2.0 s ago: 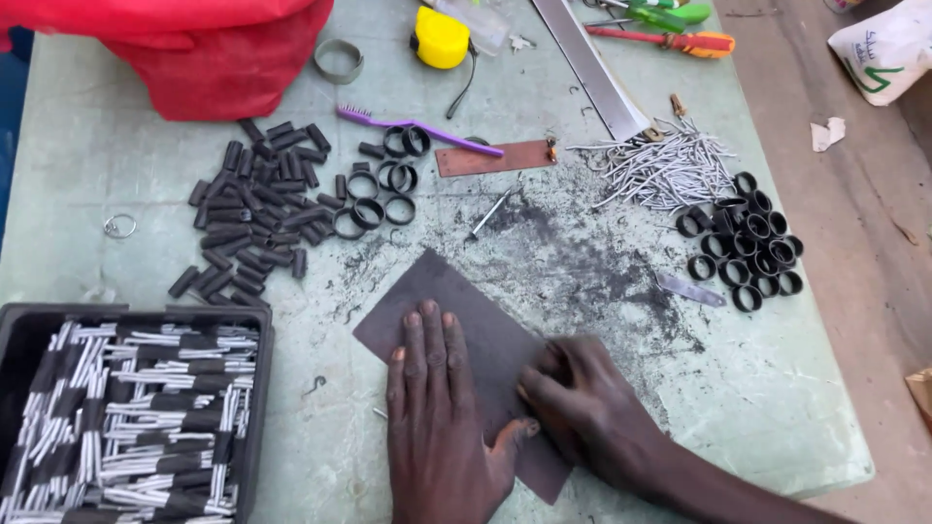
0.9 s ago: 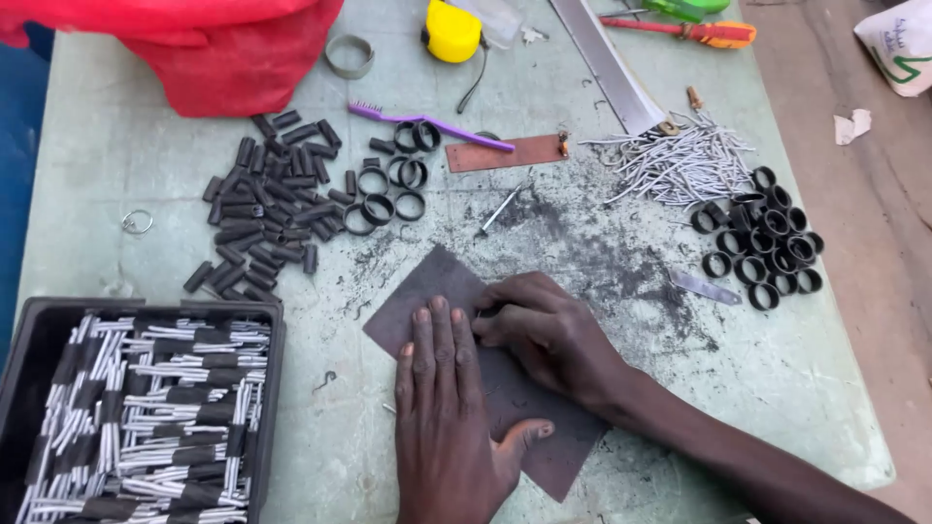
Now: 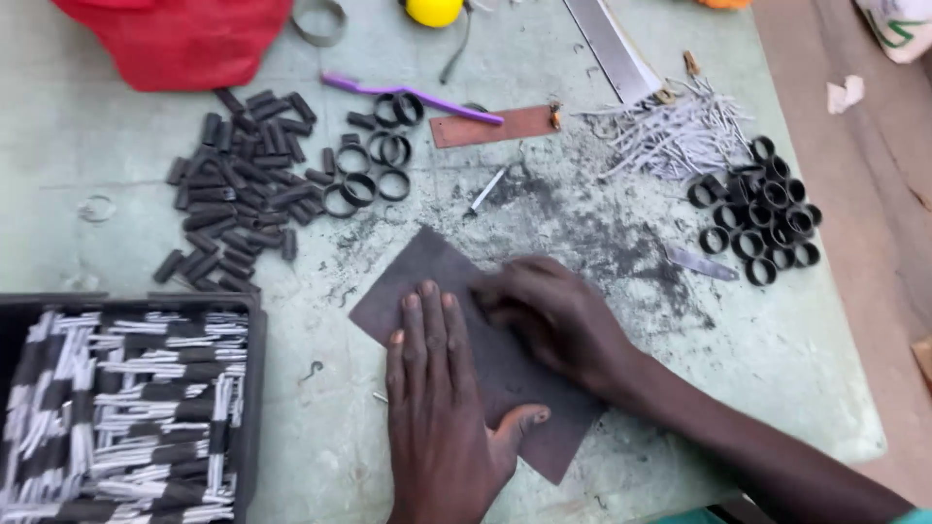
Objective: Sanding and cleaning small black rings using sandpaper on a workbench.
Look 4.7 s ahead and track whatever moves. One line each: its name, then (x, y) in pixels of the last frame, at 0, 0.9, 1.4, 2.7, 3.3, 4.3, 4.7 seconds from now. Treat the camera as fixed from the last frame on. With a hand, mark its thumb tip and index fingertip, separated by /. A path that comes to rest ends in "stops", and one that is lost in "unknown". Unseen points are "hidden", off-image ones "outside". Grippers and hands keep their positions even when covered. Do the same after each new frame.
small black ring: hidden (576, 386) (561, 383) hidden hidden hidden (493, 331)
right hand: (501, 303)/(479, 291) (591, 393)/(579, 383) (588, 388)/(572, 394) (544, 348)/(526, 361) (476, 305)/(456, 310) (497, 322)/(478, 313) (514, 346)/(510, 326)

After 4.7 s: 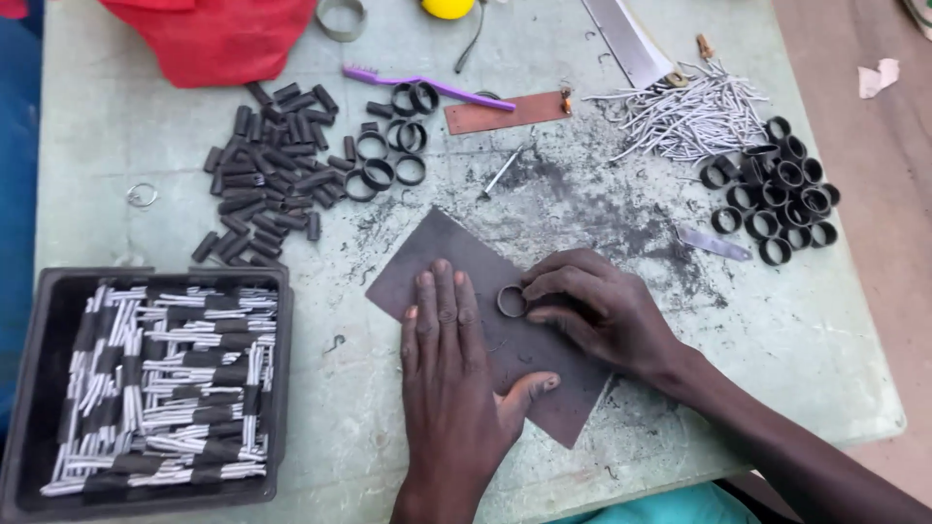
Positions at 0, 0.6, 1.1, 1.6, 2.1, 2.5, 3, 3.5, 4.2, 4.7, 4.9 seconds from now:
small black ring: (511, 301) hidden hidden hidden hidden (555, 299) hidden hidden hidden hidden hidden
right hand: (531, 315)/(528, 296) (561, 354)/(552, 315) (565, 353)/(552, 320) (589, 360)/(549, 338) (583, 357)/(561, 321) (544, 281)/(538, 286) (568, 350)/(565, 331) (546, 326)/(555, 314) (492, 273)/(510, 273) (485, 255)/(500, 257) (535, 341)/(515, 299)

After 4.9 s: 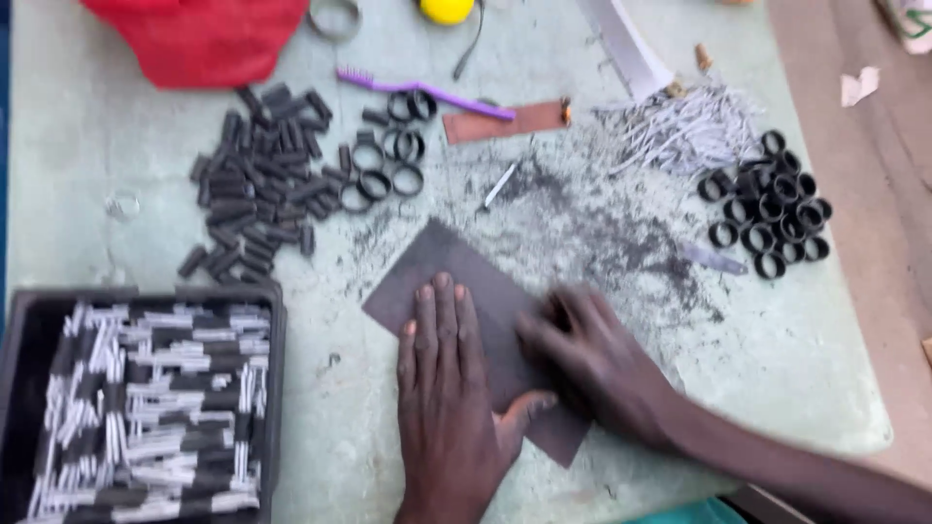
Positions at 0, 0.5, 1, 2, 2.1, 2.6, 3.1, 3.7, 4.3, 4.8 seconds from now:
left hand: (557, 391)/(459, 290) (560, 392)/(457, 293) (558, 391)/(459, 295) (563, 392)/(459, 294) (560, 389)/(458, 291) (561, 386)/(457, 289) (560, 393)/(445, 292) (555, 397)/(438, 288) (552, 400)/(434, 292) (550, 398)/(429, 293)
right hand: (535, 360)/(515, 317) (496, 264)/(496, 264) (532, 343)/(519, 316) (549, 355)/(549, 344) (502, 309)/(494, 286) (495, 301)/(496, 285) (496, 307)/(489, 297) (448, 268)/(443, 256) (469, 278)/(461, 270) (463, 279)/(483, 283)

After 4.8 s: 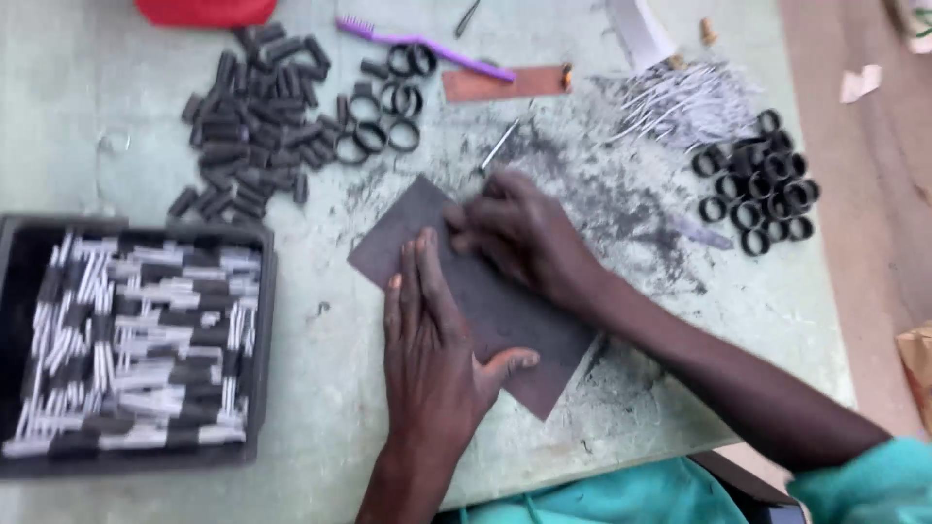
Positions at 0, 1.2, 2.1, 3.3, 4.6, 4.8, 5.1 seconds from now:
small black ring: hidden (539, 259) (538, 337) (552, 328) hidden hidden hidden
right hand: (460, 234)/(480, 238) (556, 260)/(533, 230) (542, 300)/(541, 311) (568, 344)/(553, 339) (535, 306)/(511, 299) (560, 323)/(577, 320) (527, 300)/(494, 281)

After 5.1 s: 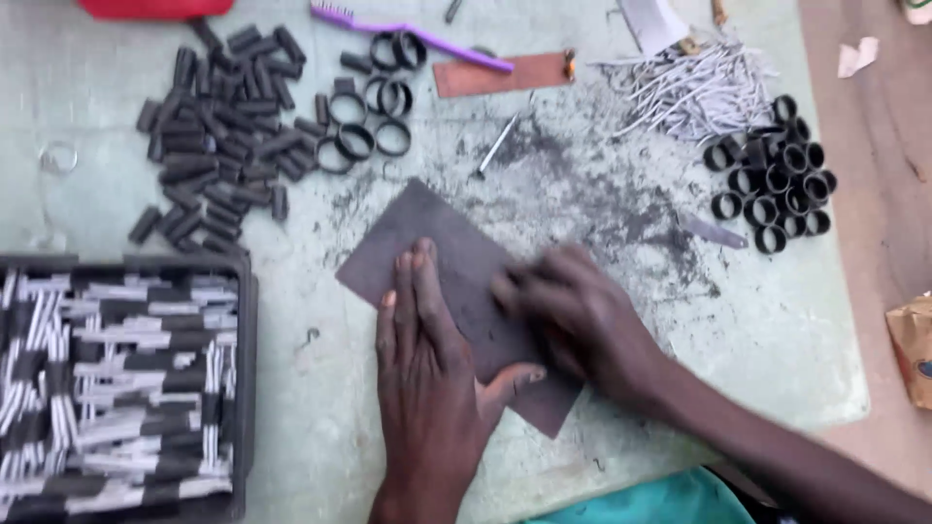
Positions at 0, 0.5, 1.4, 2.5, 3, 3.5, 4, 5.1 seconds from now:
small black ring: hidden (489, 259) hidden hidden (456, 227) (502, 301) (458, 246) (524, 296)
right hand: (531, 308)/(495, 289) (534, 268)/(485, 269) (556, 340)/(521, 303) (475, 223)/(511, 226) (447, 242)/(440, 208) (508, 314)/(491, 299) (469, 259)/(457, 247) (557, 301)/(569, 289)

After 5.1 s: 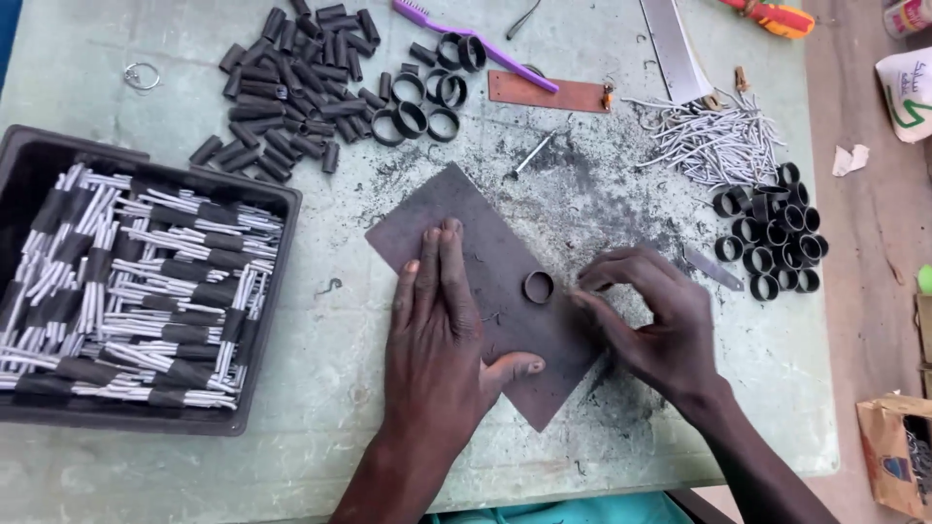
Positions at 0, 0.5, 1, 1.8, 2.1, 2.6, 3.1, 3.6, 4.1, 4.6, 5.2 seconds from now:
small black ring: (539, 287) (551, 344) (561, 292) hidden hidden hidden hidden hidden hidden (602, 245) (584, 257)
left hand: (544, 371)/(451, 234) (547, 371)/(451, 237) (549, 368)/(455, 229) (537, 368)/(444, 234) (538, 363)/(460, 237) (537, 363)/(462, 240) (537, 365)/(461, 244) (535, 361)/(460, 243) (538, 361)/(460, 239) (569, 348)/(528, 238) (592, 278)/(595, 221)
right hand: (569, 297)/(582, 287) (551, 350)/(553, 336) (574, 325)/(573, 278) (499, 263)/(476, 243) (544, 315)/(523, 288) (554, 314)/(538, 291) (540, 298)/(509, 275) (504, 253)/(494, 257) (495, 238)/(495, 250) (635, 231)/(583, 215) (698, 238)/(688, 231)

